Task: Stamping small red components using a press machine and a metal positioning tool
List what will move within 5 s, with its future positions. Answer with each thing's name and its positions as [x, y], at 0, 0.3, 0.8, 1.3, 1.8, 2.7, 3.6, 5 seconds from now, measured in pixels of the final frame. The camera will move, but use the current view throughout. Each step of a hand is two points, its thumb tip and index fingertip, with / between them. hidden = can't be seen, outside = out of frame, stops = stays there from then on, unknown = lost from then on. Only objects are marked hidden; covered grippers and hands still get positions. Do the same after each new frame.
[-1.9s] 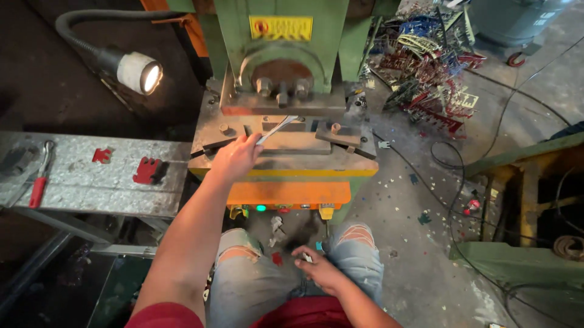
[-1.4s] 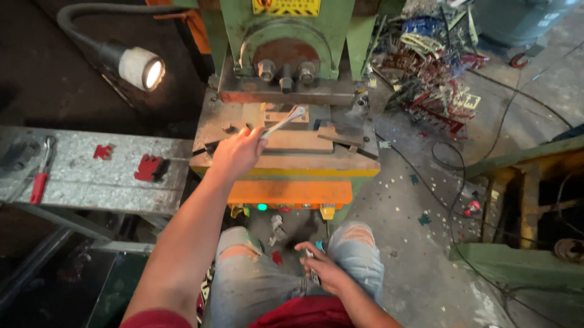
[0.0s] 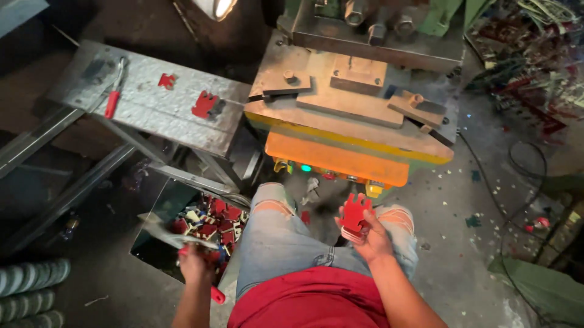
metal tongs with red handles: [181, 240] [217, 197] [338, 229] [348, 137] [357, 86] [338, 167] [361, 105] [357, 84]
stack of red notched plates: [354, 219] [353, 203] [383, 208] [348, 237] [342, 238] [347, 234] [345, 237] [344, 238]
red and cream notched plate: hidden hidden [385, 192] [369, 99] [377, 66] [377, 63] hidden [343, 70]
left hand: [190, 243]/[193, 244] [226, 220]/[230, 217] [318, 260]/[331, 234] [334, 166]/[333, 146] [347, 101]/[346, 97] [331, 197]/[329, 177] [345, 122]/[348, 106] [333, 104]/[339, 85]
right hand: [366, 214]/[360, 197] [366, 207]/[358, 184] [405, 209]/[392, 177] [357, 231]/[353, 215] [345, 230]/[343, 216] [348, 225]/[345, 214] [348, 228]/[346, 218] [346, 230]/[344, 219]

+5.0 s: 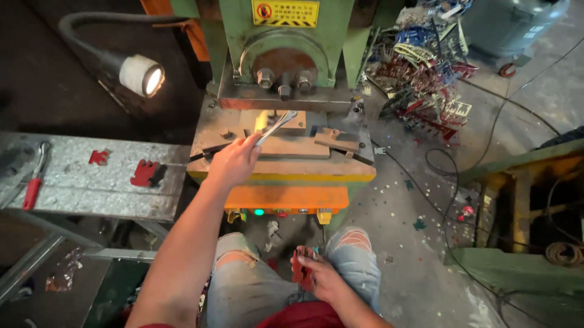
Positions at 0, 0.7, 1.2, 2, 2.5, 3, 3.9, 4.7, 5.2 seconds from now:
metal tongs with red handles: [272, 130] [239, 158] [112, 313] [279, 205] [277, 131] [260, 138] [273, 178] [278, 127] [261, 132]
stack of red notched plates: [303, 269] [302, 268] [326, 242] [340, 243] [333, 267] [351, 259] [311, 269] [307, 273] [306, 272]
red and cream notched plate: [262, 121] [255, 130] [83, 294] hidden hidden hidden hidden hidden hidden
red and cream notched plate: hidden hidden [325, 236] [292, 164] [287, 115] [285, 114] hidden hidden [263, 113]
left hand: [257, 150]/[258, 134] [232, 172]/[243, 169] [134, 322]/[132, 318] [272, 236]/[270, 218] [270, 147]/[269, 149] [258, 153]/[261, 152] [266, 203]/[268, 189] [267, 143]/[265, 128] [250, 147]/[247, 138]
right hand: [303, 260]/[299, 250] [302, 260]/[298, 251] [335, 234]/[326, 223] [332, 234]/[331, 223] [330, 279]/[325, 249] [347, 264]/[348, 237] [318, 261]/[305, 245] [309, 263]/[299, 250] [309, 262]/[298, 249]

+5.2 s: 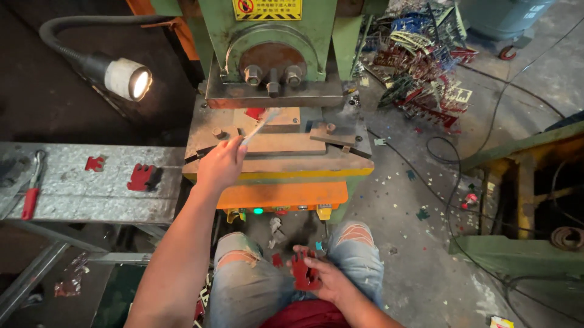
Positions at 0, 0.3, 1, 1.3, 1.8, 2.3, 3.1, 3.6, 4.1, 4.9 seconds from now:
metal tongs with red handles: [254, 133] [225, 158] [240, 135] [182, 209] [220, 271] [273, 186] [246, 146] [263, 211] [268, 182] [273, 130]
stack of red notched plates: [305, 272] [304, 268] [310, 262] [312, 257] [298, 237] [320, 258] [312, 269] [309, 266] [318, 261] [315, 265]
red and cream notched plate: [255, 113] [235, 116] [236, 115] [173, 168] hidden hidden hidden hidden hidden hidden
small red notched plate: hidden hidden hidden hidden [288, 231] [281, 150] [280, 111] [280, 111] hidden hidden
left hand: [243, 149]/[240, 140] [218, 180]/[227, 183] [244, 151]/[249, 147] [192, 238]/[199, 231] [218, 302]/[217, 279] [266, 216]/[265, 204] [249, 168]/[252, 161] [263, 238]/[260, 218] [262, 208]/[262, 194] [258, 148]/[259, 131]
right hand: [308, 262]/[296, 249] [309, 258]/[297, 245] [314, 252]/[305, 240] [320, 248]/[313, 235] [307, 229]/[297, 210] [320, 247]/[318, 230] [309, 251]/[304, 244] [306, 259]/[300, 245] [326, 254]/[314, 238] [322, 259]/[311, 242]

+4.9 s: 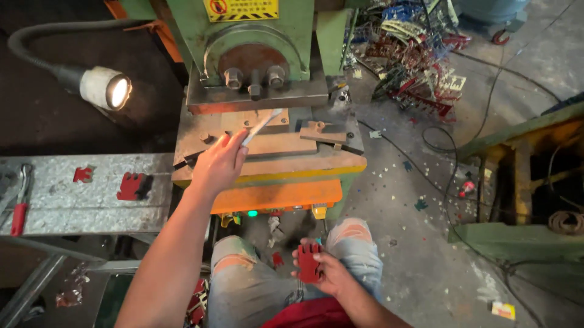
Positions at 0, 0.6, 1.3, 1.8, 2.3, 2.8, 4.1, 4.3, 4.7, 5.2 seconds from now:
metal tongs with red handles: [258, 128] [255, 124] [254, 125] [250, 127] [202, 211] [184, 275] [253, 138] [257, 129] [256, 128] [246, 201]
stack of red notched plates: [308, 263] [304, 265] [304, 264] [303, 263] [324, 227] [308, 229] [303, 273] stops
small red notched plate: hidden hidden hidden [248, 111] [208, 177] hidden hidden hidden hidden hidden
small red notched plate: hidden hidden hidden hidden hidden [310, 224] [262, 114] [270, 112] [269, 112] [270, 107]
left hand: [243, 148]/[243, 131] [244, 144]/[245, 128] [241, 148]/[240, 134] [244, 146]/[240, 140] [200, 238]/[210, 231] [194, 313]/[198, 306] [250, 160]/[249, 157] [252, 147]/[251, 147] [251, 143]/[250, 151] [252, 228]/[248, 215]
right hand: [316, 257]/[304, 240] [309, 261]/[297, 243] [308, 259]/[297, 241] [307, 258]/[296, 240] [339, 223]/[330, 204] [323, 223]/[307, 200] [309, 261]/[295, 250] [312, 264]/[296, 253] [313, 259]/[299, 250] [309, 264]/[293, 252]

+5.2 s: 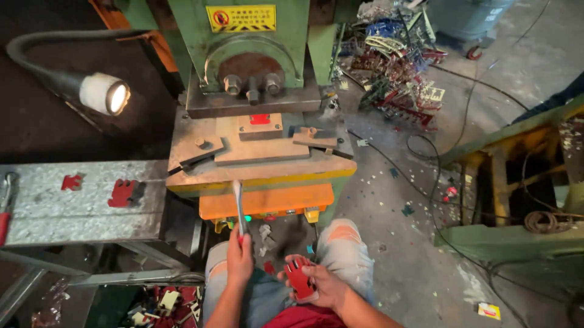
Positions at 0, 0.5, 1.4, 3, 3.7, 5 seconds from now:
metal tongs with red handles: [240, 211] [259, 218] [253, 137] hidden [246, 138] [259, 194]
stack of red notched plates: [300, 279] [307, 277] [300, 278] [323, 226] [294, 275] [301, 269]
small red notched plate: hidden hidden hidden [315, 222] [259, 123] [258, 119]
left hand: [247, 238]/[242, 226] [260, 243]/[257, 230] [241, 156]/[238, 146] unknown
right hand: [305, 270]/[289, 260] [315, 263]/[299, 256] [306, 267]/[292, 258] [327, 219]/[317, 198] [285, 275]/[281, 275] [304, 261]/[294, 249]

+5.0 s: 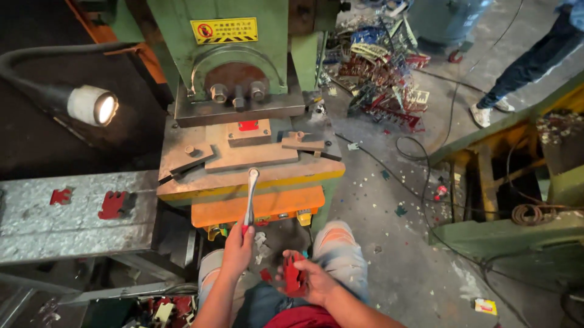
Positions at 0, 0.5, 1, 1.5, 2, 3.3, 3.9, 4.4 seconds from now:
metal tongs with red handles: [250, 200] [244, 157] [237, 145] [221, 182] hidden [244, 144] [255, 230] [272, 228]
stack of red notched plates: [294, 274] [299, 278] [297, 280] [300, 274] [300, 247] [297, 286] [297, 286] [301, 281]
small red notched plate: [248, 126] [245, 134] [242, 142] [238, 150] hidden hidden hidden hidden
small red notched plate: hidden hidden hidden hidden [290, 237] [252, 127] stops
left hand: [250, 232]/[248, 216] [237, 177]/[232, 164] [224, 162]/[222, 158] [213, 209]/[216, 204] unknown
right hand: [297, 266]/[287, 254] [304, 263]/[291, 252] [300, 265]/[287, 255] [305, 263]/[294, 250] [300, 232]/[290, 217] [289, 269]/[281, 260] [289, 269]/[281, 261] [295, 263]/[287, 256]

